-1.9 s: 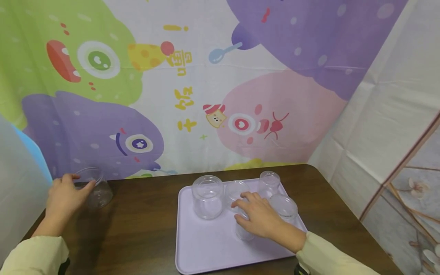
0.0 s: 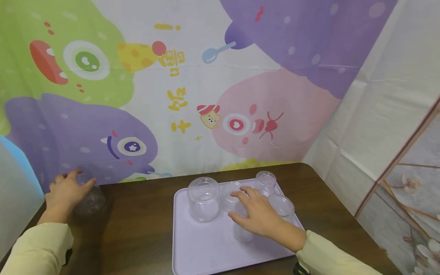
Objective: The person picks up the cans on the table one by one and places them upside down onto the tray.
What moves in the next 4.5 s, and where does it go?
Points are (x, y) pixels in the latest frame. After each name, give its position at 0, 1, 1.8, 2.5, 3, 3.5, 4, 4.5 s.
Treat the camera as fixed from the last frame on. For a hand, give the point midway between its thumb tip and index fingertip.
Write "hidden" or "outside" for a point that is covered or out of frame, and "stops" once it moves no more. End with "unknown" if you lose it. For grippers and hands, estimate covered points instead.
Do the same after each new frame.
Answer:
tall clear plastic can: (85, 193) (87, 192) (85, 194) (82, 193) (92, 196) (107, 198) (121, 202) (132, 206)
left hand: (93, 172) (95, 171) (86, 169) (69, 171) (74, 178) (90, 180) (100, 184) (113, 190)
right hand: (227, 200) (233, 198) (236, 197) (243, 189) (245, 186) (246, 186) (243, 186) (240, 187)

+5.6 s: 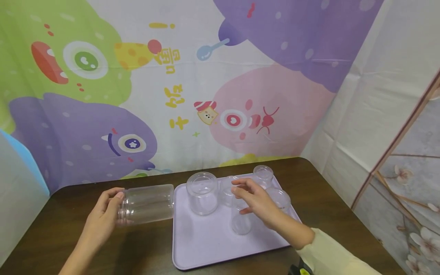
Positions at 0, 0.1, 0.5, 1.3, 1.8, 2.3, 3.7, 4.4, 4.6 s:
tall clear plastic can: (144, 204) (146, 204) (148, 204) (154, 207) (157, 208) (163, 208) (181, 211) (188, 209) (190, 210)
left hand: (127, 187) (127, 187) (130, 188) (133, 189) (138, 190) (144, 190) (160, 192) (167, 192) (168, 192)
right hand: (229, 184) (228, 184) (224, 186) (216, 189) (213, 191) (210, 191) (204, 189) stops

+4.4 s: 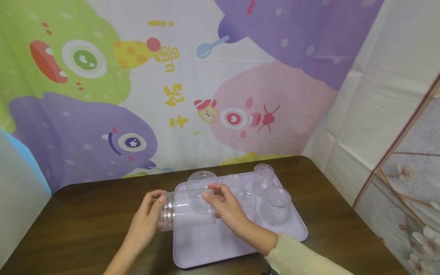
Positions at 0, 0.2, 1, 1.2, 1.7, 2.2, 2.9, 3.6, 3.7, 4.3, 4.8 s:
tall clear plastic can: (188, 209) (190, 209) (195, 209) (196, 209) (197, 209) (198, 212) (198, 214) (197, 216) (197, 216) (200, 217) (205, 218)
left hand: (167, 191) (168, 191) (173, 192) (173, 194) (164, 194) (162, 198) (159, 202) (156, 204) stops
right hand: (205, 187) (204, 187) (206, 187) (207, 186) (208, 187) (208, 187) (206, 188) (202, 193) (201, 193) (195, 201) (194, 203)

